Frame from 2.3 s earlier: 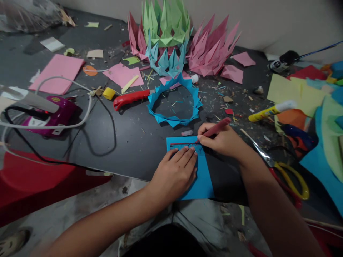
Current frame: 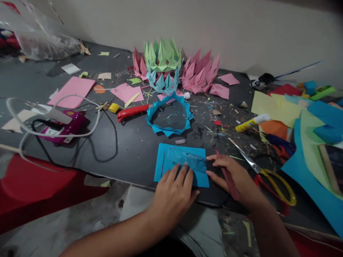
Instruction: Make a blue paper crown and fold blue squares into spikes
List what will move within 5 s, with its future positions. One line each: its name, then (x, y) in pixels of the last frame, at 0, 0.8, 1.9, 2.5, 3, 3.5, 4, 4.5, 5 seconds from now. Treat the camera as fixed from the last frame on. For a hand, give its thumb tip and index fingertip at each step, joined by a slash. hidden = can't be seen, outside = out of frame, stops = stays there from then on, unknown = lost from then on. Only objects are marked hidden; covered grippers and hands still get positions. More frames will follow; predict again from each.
blue paper sheet: (181, 163) (187, 166) (188, 165) (187, 166) (187, 165) (187, 165) (189, 171) (190, 171) (188, 166)
pink marker pen: (227, 176) (218, 171) (218, 171) (219, 171) (219, 171) (220, 166) (185, 148) (189, 147) (205, 144)
clear plastic ruler: (188, 160) (185, 160) (186, 160) (186, 161) (186, 160) (185, 160) (180, 160) (182, 161) (185, 160)
left hand: (196, 185)/(192, 172) (184, 175)/(188, 167) stops
right hand: (210, 171)/(214, 168) (203, 169)/(204, 166) (203, 169)/(205, 166) (203, 169)/(205, 166) (204, 169)/(205, 166) (203, 160)/(196, 153) (174, 152)/(171, 152) (179, 151)/(176, 153) (194, 149)/(194, 153)

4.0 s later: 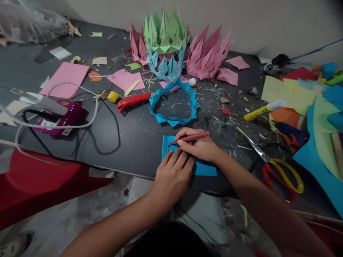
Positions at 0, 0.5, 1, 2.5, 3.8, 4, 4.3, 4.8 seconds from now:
blue paper sheet: (195, 161) (196, 162) (194, 156) (190, 156) (191, 164) (189, 158) (188, 155) (192, 154)
pink marker pen: (191, 138) (195, 137) (212, 134) (228, 155) (222, 143) (228, 141) (240, 160) (238, 161)
clear plastic ruler: (185, 151) (187, 151) (190, 151) (192, 151) (183, 119) (191, 116) (198, 144) (197, 148)
left hand: (189, 165)/(194, 157) (190, 165)/(194, 157) (190, 166)/(194, 157) (169, 146)/(171, 141) (169, 193)/(181, 186) (171, 186)/(181, 181) (178, 180)/(178, 172) (194, 175)/(194, 158)
right hand: (180, 143)/(177, 143) (184, 142)/(182, 144) (200, 140)/(200, 143) (214, 158)/(212, 149) (205, 144)/(211, 135) (210, 139)/(216, 131) (221, 157)/(224, 151) (223, 156)/(223, 154)

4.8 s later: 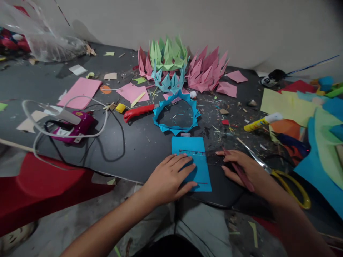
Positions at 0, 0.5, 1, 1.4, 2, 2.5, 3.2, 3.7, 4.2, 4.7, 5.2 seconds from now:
blue paper sheet: (193, 163) (195, 163) (196, 164) (196, 164) (197, 164) (197, 165) (197, 166) (197, 164) (197, 163) (190, 165) (187, 171)
pink marker pen: (239, 171) (237, 169) (236, 167) (236, 167) (235, 166) (212, 143) (203, 141) (217, 135) (232, 141) (244, 175) (275, 189)
clear plastic ruler: (198, 157) (199, 157) (199, 156) (199, 156) (199, 155) (198, 156) (198, 157) (200, 156) (200, 156) (208, 161) (220, 171)
left hand: (195, 184)/(195, 167) (194, 183)/(195, 167) (194, 184)/(195, 163) (195, 184)/(196, 163) (194, 183)/(195, 162) (194, 182)/(196, 162) (195, 182)/(196, 162) (194, 181)/(195, 162) (194, 181)/(196, 162) (195, 139)/(207, 143) (185, 140)/(189, 145)
right hand: (224, 166)/(224, 164) (224, 164)/(224, 162) (223, 162)/(223, 160) (223, 162)/(223, 160) (224, 163)/(222, 158) (199, 143)/(191, 144) (193, 146)/(189, 147) (206, 141)/(206, 146) (216, 143)/(209, 141) (227, 174)/(224, 166) (247, 185)/(251, 177)

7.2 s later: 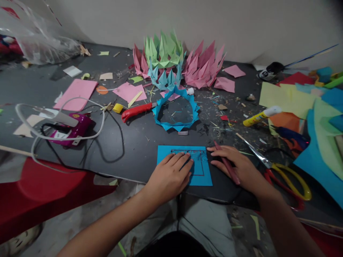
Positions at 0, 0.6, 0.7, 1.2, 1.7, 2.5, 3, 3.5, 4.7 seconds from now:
blue paper sheet: (194, 166) (195, 168) (195, 168) (196, 168) (195, 167) (185, 166) stops
pink marker pen: (227, 163) (191, 139) (190, 140) (197, 140) (217, 137) (225, 132) (220, 139) (218, 126) (198, 127)
clear plastic ruler: (192, 156) (191, 157) (190, 157) (192, 156) (193, 156) (193, 155) (193, 155) (190, 153) (135, 148)
small translucent pen cap: (183, 133) (183, 133) (183, 133) (183, 133) (183, 133) (187, 132) (192, 138) (194, 128) (177, 132)
left hand: (191, 173)/(194, 162) (190, 172)/(194, 162) (190, 171)/(194, 162) (190, 172)/(195, 162) (191, 172)/(194, 162) (186, 135)/(186, 134) (192, 139)/(197, 138) (191, 155)/(183, 139) (179, 156)/(179, 144)
right hand: (215, 162)/(211, 156) (178, 142)/(177, 146) (177, 143)/(176, 147) (185, 143)/(185, 148) (203, 141)/(204, 148) (215, 128)/(210, 131) (207, 137)/(202, 137) (210, 131)/(213, 129) (275, 178)/(277, 170)

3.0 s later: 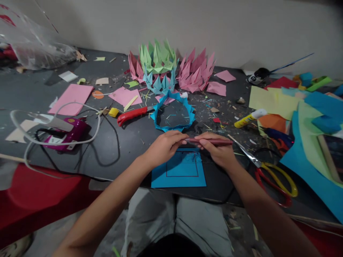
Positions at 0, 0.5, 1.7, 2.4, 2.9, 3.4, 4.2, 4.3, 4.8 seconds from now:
blue paper sheet: (179, 168) (179, 168) (180, 169) (187, 128) (181, 126) (183, 133) (183, 140) (183, 140) (180, 122)
pink marker pen: (210, 141) (208, 129) (190, 130) stops
clear plastic ruler: (186, 158) (185, 155) (130, 152) stops
small translucent pen cap: (185, 141) (187, 131) (172, 135) hidden hidden hidden hidden hidden hidden
red and yellow scissors: (259, 165) (259, 165) (256, 162) (242, 147) (227, 144) (215, 141) (216, 143) (217, 143) (227, 139)
left hand: (185, 142)/(190, 140) (185, 157)/(177, 141) (174, 159)/(174, 146) (178, 124)/(183, 118) (173, 124)/(177, 109) (176, 130)/(183, 117) (179, 136)/(188, 125) (179, 137)/(188, 125) (179, 133)/(175, 104)
right hand: (199, 140)/(195, 140) (202, 133)/(205, 132) (264, 177)/(267, 169) (238, 149)/(229, 146) unknown

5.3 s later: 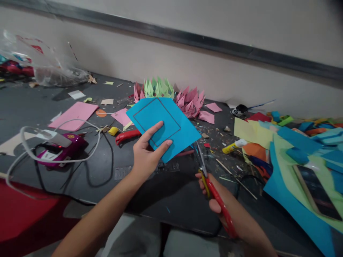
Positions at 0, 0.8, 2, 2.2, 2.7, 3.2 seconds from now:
blue paper sheet: (163, 127) (174, 140) (179, 145) (179, 145) (182, 149) (183, 151)
red and yellow scissors: (212, 170) (205, 177) stops
left hand: (170, 142)/(162, 125) (178, 155)/(175, 136) (183, 164)/(182, 142) (183, 164)/(181, 142) (184, 168)/(185, 145) (187, 171)/(188, 149)

